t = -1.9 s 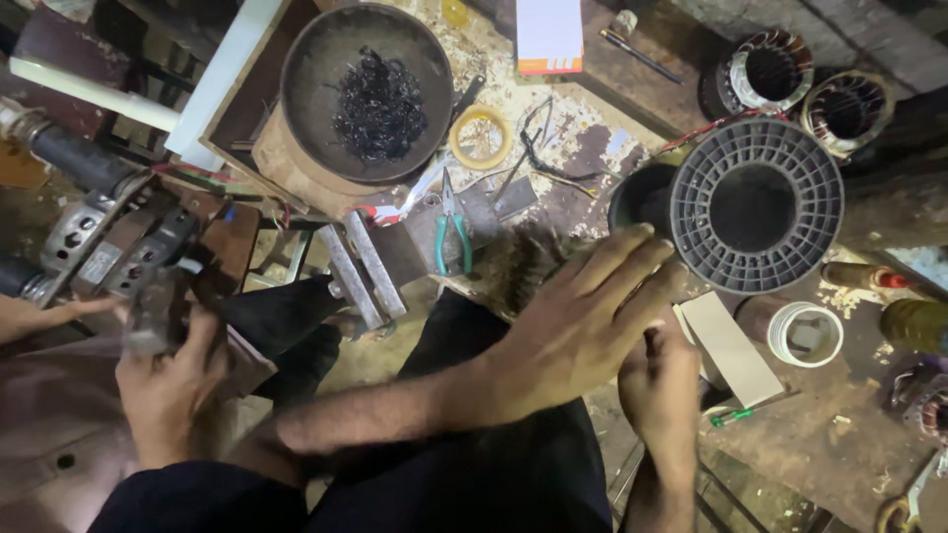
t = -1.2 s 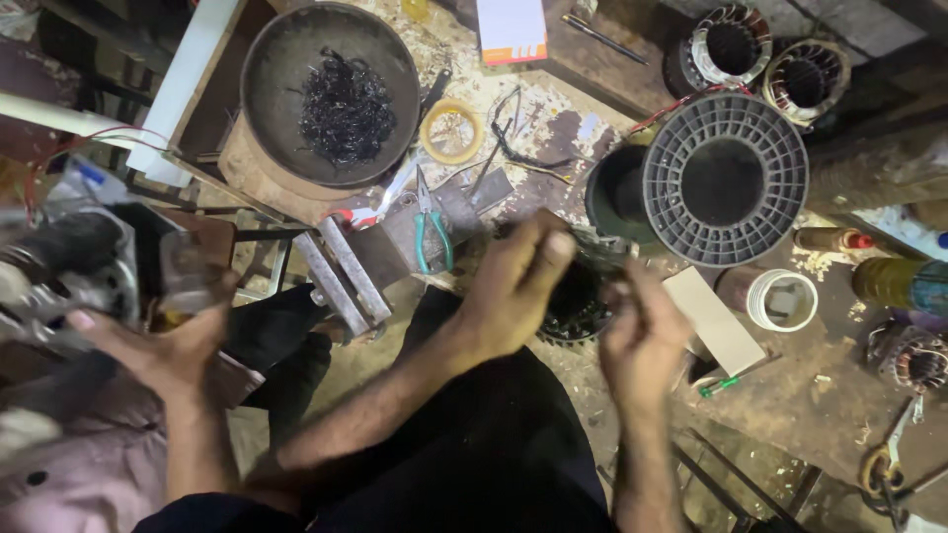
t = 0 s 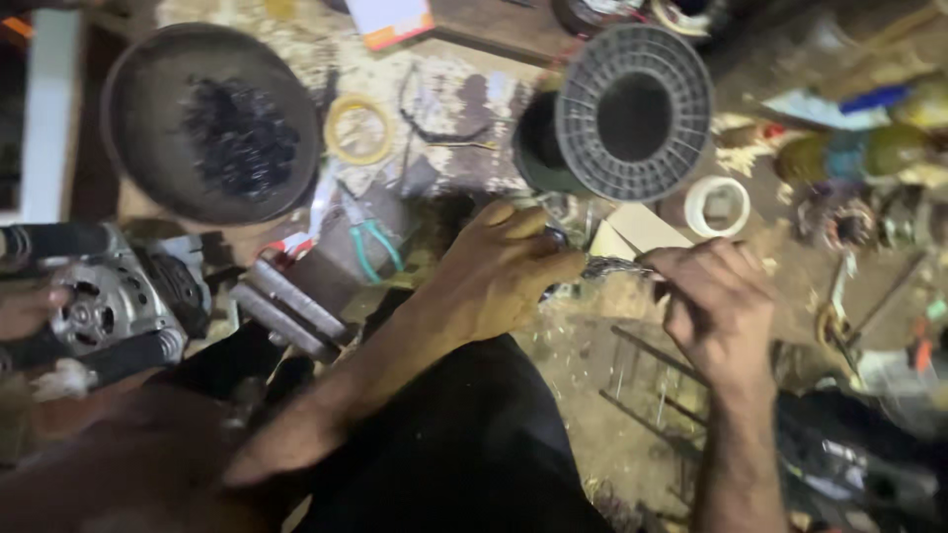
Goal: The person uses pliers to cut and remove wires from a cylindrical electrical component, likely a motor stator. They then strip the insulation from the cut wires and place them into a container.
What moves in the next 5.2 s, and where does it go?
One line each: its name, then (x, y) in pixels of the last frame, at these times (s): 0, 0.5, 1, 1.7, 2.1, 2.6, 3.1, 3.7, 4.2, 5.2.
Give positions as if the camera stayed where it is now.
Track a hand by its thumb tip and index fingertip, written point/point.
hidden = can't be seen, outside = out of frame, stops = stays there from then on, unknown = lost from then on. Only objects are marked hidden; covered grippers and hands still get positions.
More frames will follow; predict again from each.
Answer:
motor stator in finned metal housing: (551, 234) (551, 234) (551, 234) (551, 234) (551, 234) (551, 234) (551, 234) (626, 336) (587, 309) (524, 271)
black sleeved wire bundle: (610, 266) (604, 270) (651, 332) (645, 269) (622, 301) (564, 235) (508, 161) (453, 121) stops
left hand: (543, 278)/(563, 270) (597, 269)/(600, 263) (646, 314)/(653, 307) (633, 260)/(643, 242) (623, 280)/(644, 278) (547, 205)/(552, 208) (513, 160)/(506, 155) (624, 353)/(608, 339) (632, 343)/(613, 330) (578, 342)/(560, 324)
right hand: (687, 288)/(660, 266) (656, 334)/(668, 327) (661, 335)/(649, 324) (650, 290)/(668, 273) (629, 323)/(615, 356) (652, 348)/(627, 328) (580, 404)/(581, 396) (685, 435)/(680, 429) (705, 419)/(694, 412) (702, 439)/(685, 436)

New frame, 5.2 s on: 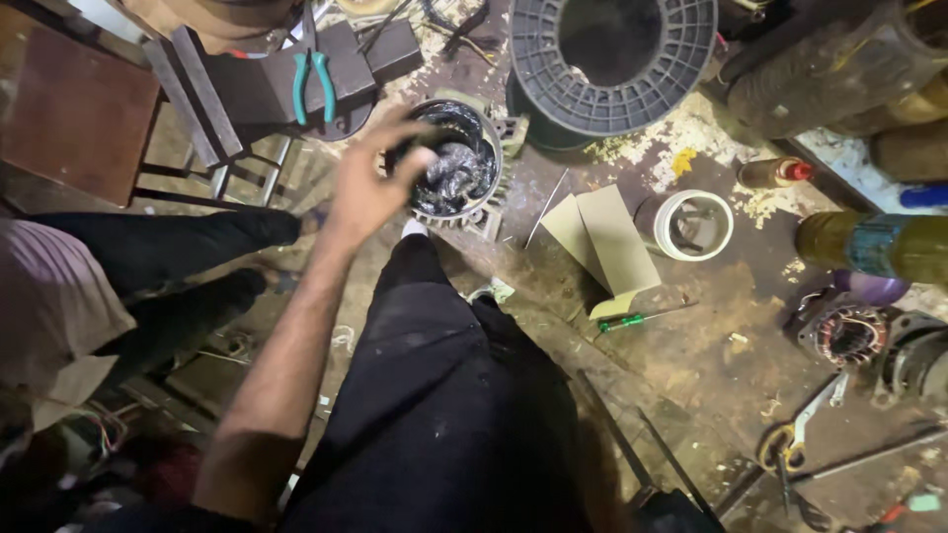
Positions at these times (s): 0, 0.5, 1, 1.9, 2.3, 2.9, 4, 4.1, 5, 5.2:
teal-handled pliers: (311, 71) (311, 71) (298, 15) (421, 148) (436, 135) (456, 179) (457, 190) (456, 192) (435, 181) (432, 176)
motor stator in finned metal housing: (450, 160) (450, 160) (450, 160) (427, 109) (441, 118) (432, 121) (420, 103) (419, 103) (416, 95) (414, 94)
left hand: (425, 160)/(417, 134) (335, 287)/(323, 285) (298, 247)/(292, 254) outside (443, 7)/outside (446, 11)/(430, 5) outside/(428, 14) (441, 1)/(428, 12) (449, 11)/(431, 29) (446, 13)/(428, 24)
right hand: (564, 398)/(555, 394) (333, 175)/(337, 148) (278, 39)/outside (426, 120)/(399, 152) (400, 149)/(408, 158) (423, 195)/(443, 186) (429, 199)/(442, 197) (430, 198)/(441, 199) (417, 174)/(425, 178) (410, 171)/(425, 175)

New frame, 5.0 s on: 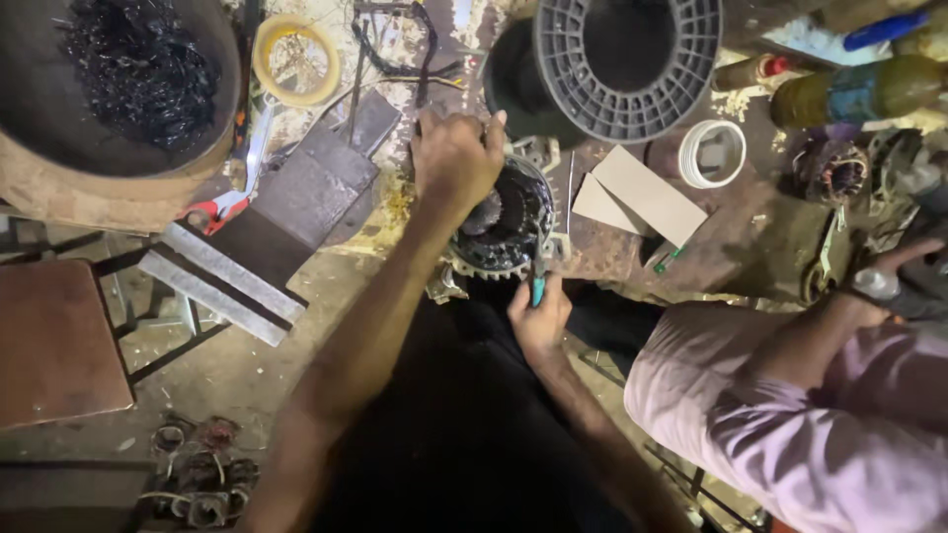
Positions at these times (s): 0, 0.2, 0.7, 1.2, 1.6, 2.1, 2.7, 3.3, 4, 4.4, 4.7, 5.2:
teal-handled pliers: (539, 269) (542, 271) (546, 275) (533, 278) (537, 269) (554, 301) (581, 310) (565, 287) (547, 261) (551, 259) (551, 258) (550, 268)
motor stator in finned metal housing: (501, 212) (501, 214) (501, 212) (493, 214) (495, 200) (495, 200) (518, 224) (491, 210) (495, 192) stops
short cut wire strands: hidden hidden hidden hidden hidden hidden (534, 201) (547, 184) (559, 202) (564, 202) (561, 200) (555, 194)
left hand: (502, 118)/(480, 140) (497, 120)/(474, 136) (499, 118)/(468, 132) (495, 121)/(467, 142) (478, 97)/(467, 87) (536, 241)/(513, 226) (544, 214)/(541, 200) (543, 205)/(546, 189) (545, 213)/(558, 205) (548, 217)/(561, 206) (543, 212)/(558, 200) (549, 210)/(561, 196)
right hand: (527, 276)/(538, 276) (529, 282)/(543, 276) (524, 291)/(529, 298) (517, 282)/(521, 279) (536, 287)/(547, 265) (561, 319)/(564, 294) (581, 329)/(591, 290) (570, 250)/(577, 229) (556, 286)/(560, 271) (563, 293)/(555, 281) (565, 292)/(555, 288) (557, 296)/(547, 291)

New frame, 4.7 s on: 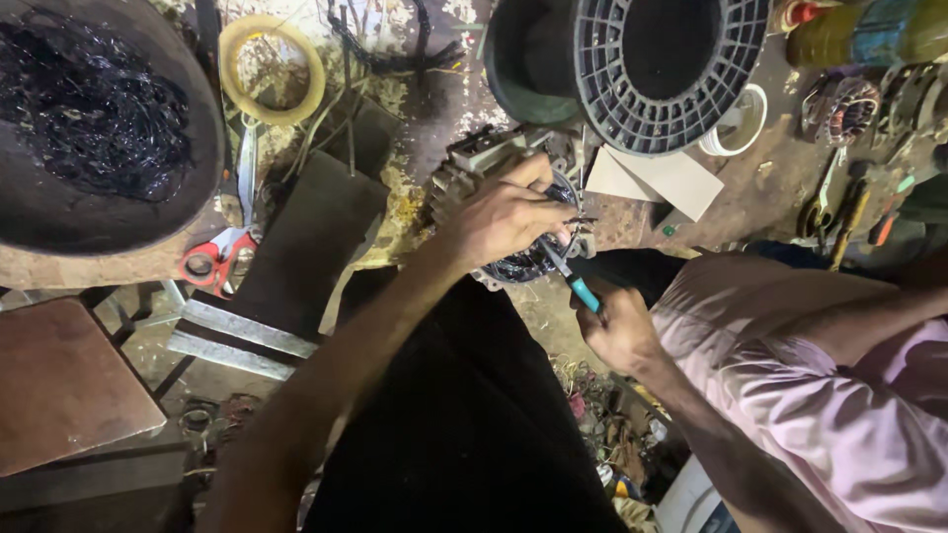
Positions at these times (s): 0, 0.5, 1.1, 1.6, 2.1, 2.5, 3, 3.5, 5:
teal-handled pliers: (573, 280) (568, 279) (602, 279) (605, 222) (573, 183) stops
short cut wire strands: (578, 221) (572, 216) (497, 214) (420, 211) (351, 259) (339, 270) (367, 297) (431, 351) (611, 466)
left hand: (560, 235)/(575, 221) (567, 234)/(579, 219) (544, 200)/(555, 194) (417, 205)/(422, 196) (363, 262)/(362, 246) (344, 272)/(345, 255) (378, 294)/(377, 276) (403, 350)/(408, 337) (594, 505)/(582, 497)
right hand: (589, 308)/(578, 302) (577, 302)/(566, 297) (629, 308)/(601, 270) (600, 255)/(609, 227) (533, 262)/(538, 258) (573, 246)/(570, 243) (426, 343)/(421, 310) (441, 340)/(439, 344) (638, 494)/(642, 481)

